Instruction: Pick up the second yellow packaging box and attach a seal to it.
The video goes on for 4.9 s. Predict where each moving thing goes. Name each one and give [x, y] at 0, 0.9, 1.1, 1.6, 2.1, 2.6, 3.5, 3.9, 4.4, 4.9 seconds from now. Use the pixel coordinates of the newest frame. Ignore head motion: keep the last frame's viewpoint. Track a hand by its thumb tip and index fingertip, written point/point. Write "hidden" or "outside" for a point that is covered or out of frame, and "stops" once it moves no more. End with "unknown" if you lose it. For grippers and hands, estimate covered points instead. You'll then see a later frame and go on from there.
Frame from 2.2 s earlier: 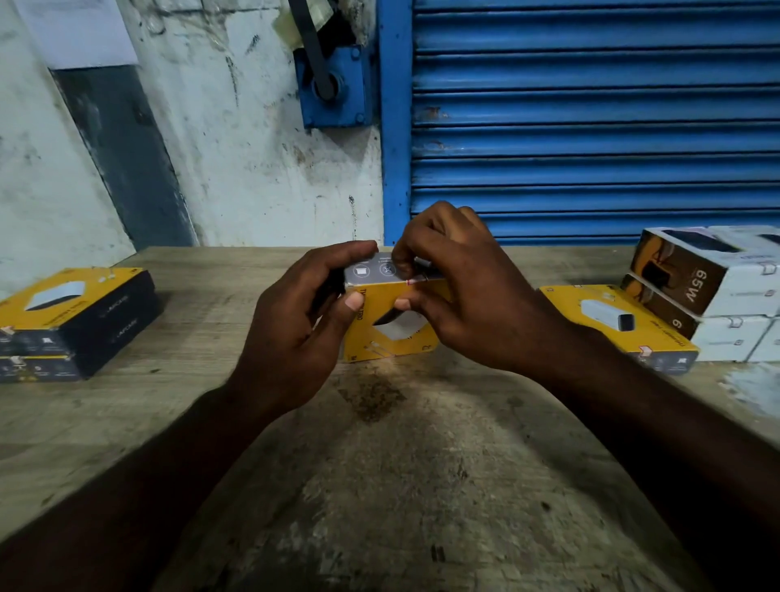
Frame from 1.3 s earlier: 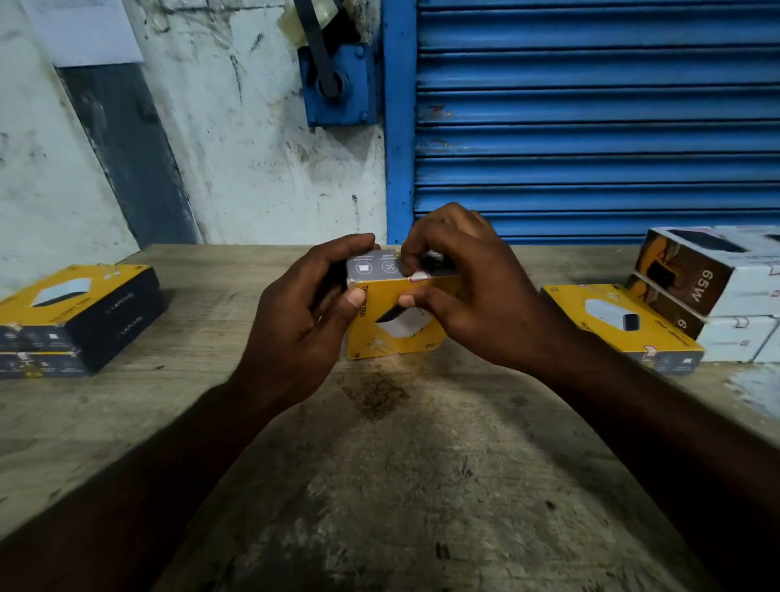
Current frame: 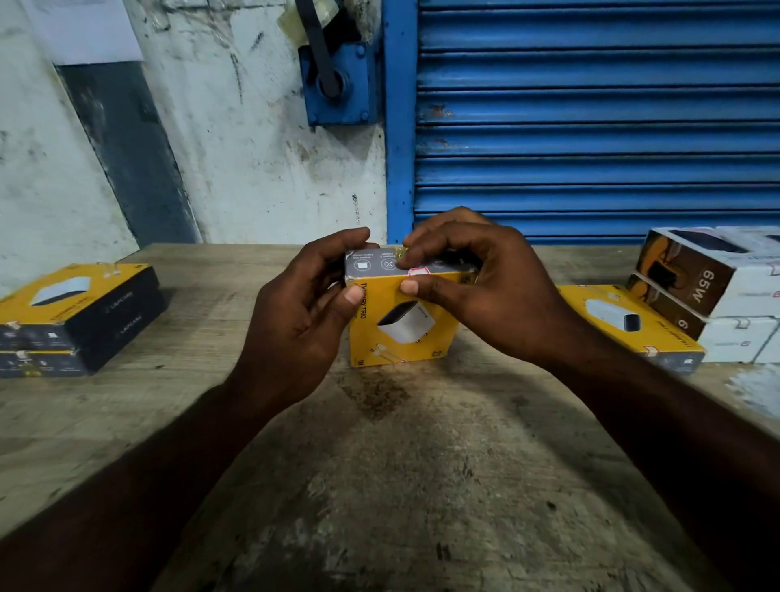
small red and white seal sticker: [418, 271] [426, 275] [426, 274] [424, 270] [423, 267] [420, 263] [417, 246] stops
left hand: [355, 285]/[358, 234] [364, 285]/[368, 237] [363, 286]/[366, 238] [369, 289]/[371, 240] [370, 282]/[369, 241] [371, 280]/[371, 239] [374, 243]/[385, 236] [389, 243]/[391, 230] [390, 251]/[393, 236] [389, 252]/[391, 235]
right hand: [403, 285]/[403, 259] [418, 245]/[419, 246] [409, 275]/[404, 256] [413, 270]/[420, 267] [431, 245]/[411, 249] [422, 254]/[413, 253] [415, 222]/[408, 230] [415, 234]/[411, 240] [414, 240]/[408, 243] [426, 223]/[410, 221]

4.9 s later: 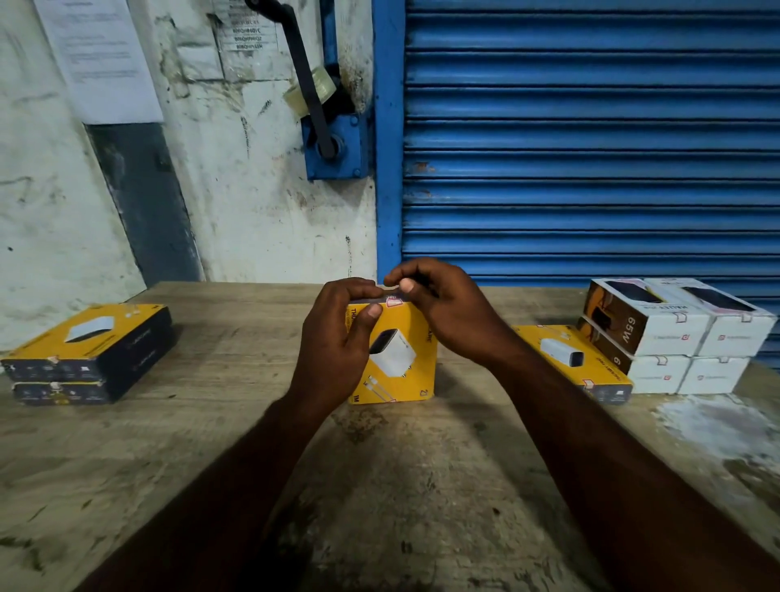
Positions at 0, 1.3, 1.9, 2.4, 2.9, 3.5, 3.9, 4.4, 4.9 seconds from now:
right hand: [400, 280]/[387, 278] [398, 285]/[393, 292] [392, 295]/[392, 295] [391, 305]/[393, 300] [412, 277]/[404, 276] [396, 304]/[394, 295] stops

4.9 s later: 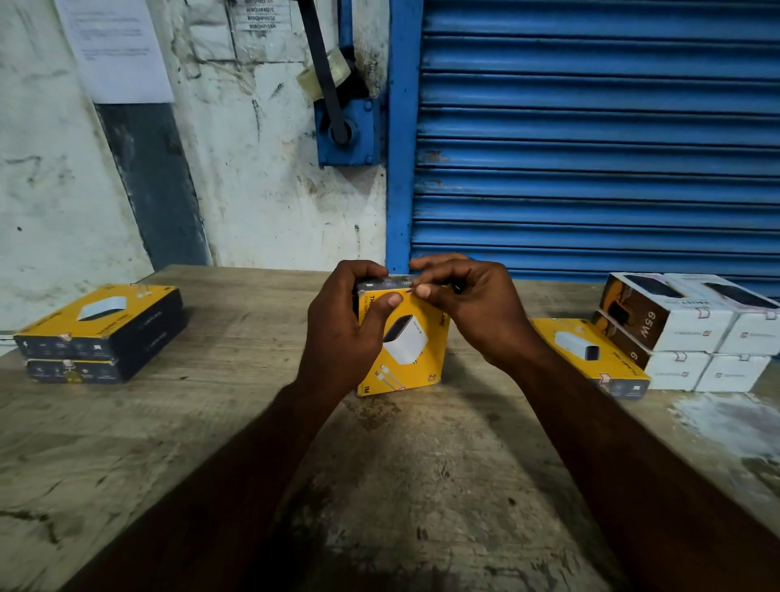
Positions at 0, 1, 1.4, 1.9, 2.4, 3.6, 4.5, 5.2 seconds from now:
left hand: [391, 290]/[378, 270] [384, 290]/[369, 269] [385, 289]/[365, 262] stops

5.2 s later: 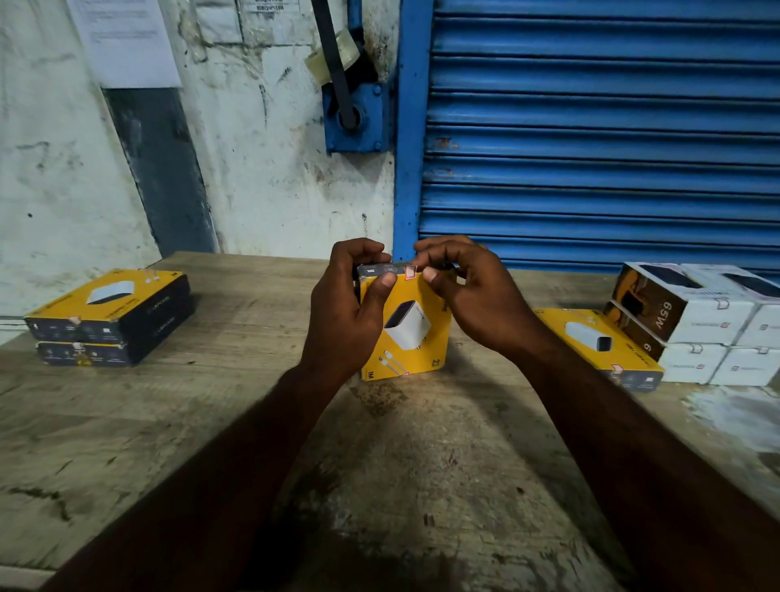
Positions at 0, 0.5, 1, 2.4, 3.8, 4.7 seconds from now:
right hand: [423, 271]/[412, 263] [415, 286]/[411, 272] [411, 290]/[409, 276] [406, 277]/[410, 268] [410, 271]/[412, 255] [411, 279]/[413, 259]

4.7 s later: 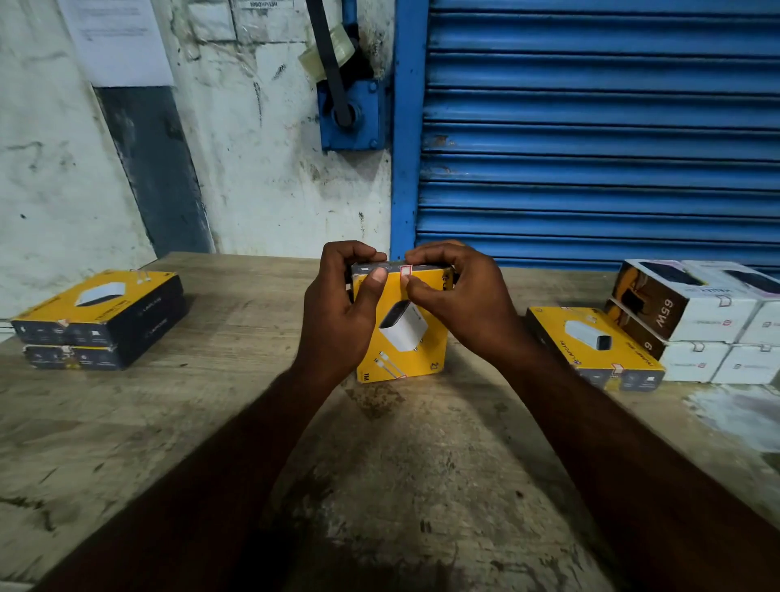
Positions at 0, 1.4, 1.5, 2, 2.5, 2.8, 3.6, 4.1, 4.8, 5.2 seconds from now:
small red and white seal sticker: [406, 273] [407, 274] [407, 274] [407, 274] [408, 273] [407, 276] [420, 290] [424, 295] [411, 293] [404, 297]
left hand: [376, 267]/[366, 253] [387, 277]/[376, 248] [395, 276]/[376, 247] [394, 283]/[374, 242] [379, 289]/[374, 245] [377, 282]/[373, 245] [388, 284]/[391, 251] [389, 290]/[393, 251] [377, 291]/[384, 252] [375, 282]/[383, 255]
right hand: [406, 278]/[408, 258] [411, 277]/[411, 258] [417, 280]/[410, 258] [418, 280]/[410, 259] [410, 275]/[409, 257] [412, 271]/[410, 257] [418, 283]/[422, 246] [418, 278]/[425, 266] [405, 278]/[415, 262] [399, 282]/[416, 265]

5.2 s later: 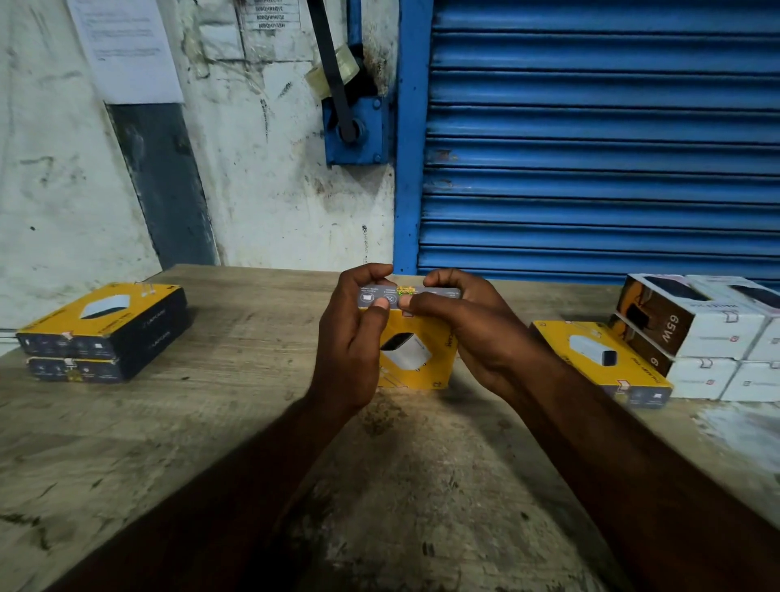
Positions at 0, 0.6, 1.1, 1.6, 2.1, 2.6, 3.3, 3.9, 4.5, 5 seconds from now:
small red and white seal sticker: [407, 311] [406, 311] [404, 311] [407, 307] [406, 307] [404, 304] [407, 294] [413, 289] [408, 300] hidden
left hand: [377, 297]/[386, 270] [405, 294]/[383, 274] [370, 291]/[384, 277] [391, 294]/[382, 274] [381, 290]/[383, 276] [381, 291]/[380, 274] [395, 288]/[377, 259] [386, 305]/[372, 252] [388, 283]/[379, 263] [380, 298]/[381, 264]
right hand: [402, 297]/[419, 280] [424, 265]/[423, 280] [396, 300]/[419, 285] [422, 272]/[424, 281] [416, 281]/[423, 279] [430, 257]/[422, 276] [419, 306]/[429, 279] [413, 291]/[433, 276] [428, 288]/[427, 282] [406, 290]/[425, 277]

